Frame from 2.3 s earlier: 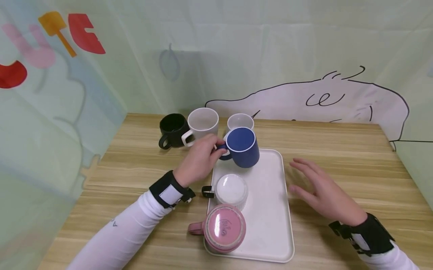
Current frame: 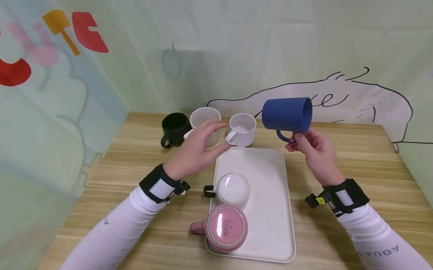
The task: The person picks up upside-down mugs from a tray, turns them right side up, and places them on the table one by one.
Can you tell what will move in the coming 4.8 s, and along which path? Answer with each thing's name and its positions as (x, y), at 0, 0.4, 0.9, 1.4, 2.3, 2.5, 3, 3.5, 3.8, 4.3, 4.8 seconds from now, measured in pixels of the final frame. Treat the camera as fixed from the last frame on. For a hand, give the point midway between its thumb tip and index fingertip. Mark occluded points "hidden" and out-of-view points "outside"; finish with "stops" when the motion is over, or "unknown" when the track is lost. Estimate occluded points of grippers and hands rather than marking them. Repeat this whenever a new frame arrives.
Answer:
dark blue mug: (287, 115) (286, 115) (281, 121) (278, 124) (273, 129) stops
left hand: (220, 136) (206, 143) (193, 155) (186, 167) (181, 174) stops
right hand: (284, 136) (286, 134) (285, 133) (283, 133) (277, 135) (277, 135) (276, 136) (276, 135) (279, 135) (287, 136) (287, 149)

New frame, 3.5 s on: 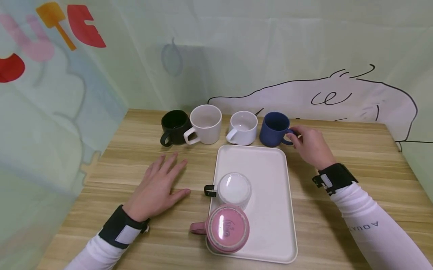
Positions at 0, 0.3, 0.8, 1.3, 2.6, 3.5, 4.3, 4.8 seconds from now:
white ribbed mug with black handle: (233, 191) (233, 191) (233, 191) (233, 191) (233, 191) (239, 168) (254, 133) (260, 133)
right hand: (278, 134) (281, 133) (289, 135) (290, 149) (287, 178) (281, 178) (250, 160) (247, 151)

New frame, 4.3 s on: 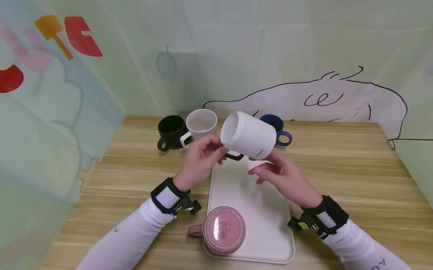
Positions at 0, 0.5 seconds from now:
right hand: (245, 161) (242, 153)

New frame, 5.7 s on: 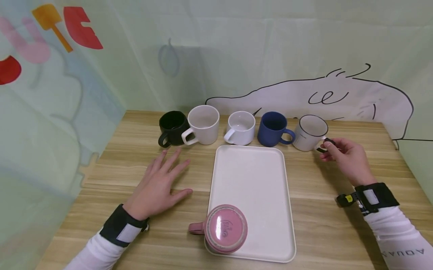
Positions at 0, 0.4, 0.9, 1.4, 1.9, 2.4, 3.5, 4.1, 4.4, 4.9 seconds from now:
pink ghost-patterned mug: (226, 229) (226, 229) (226, 229) (226, 229) (226, 229) (227, 225) (240, 160) (248, 133) (251, 129) (252, 130)
left hand: (183, 175) (182, 176) (182, 179) (194, 212) (199, 225) (201, 220) (211, 162) (224, 143) (229, 141) (234, 142)
right hand: (315, 142) (321, 141) (326, 148) (312, 167) (299, 188) (288, 195) (273, 179) (250, 160) (245, 155) (248, 155)

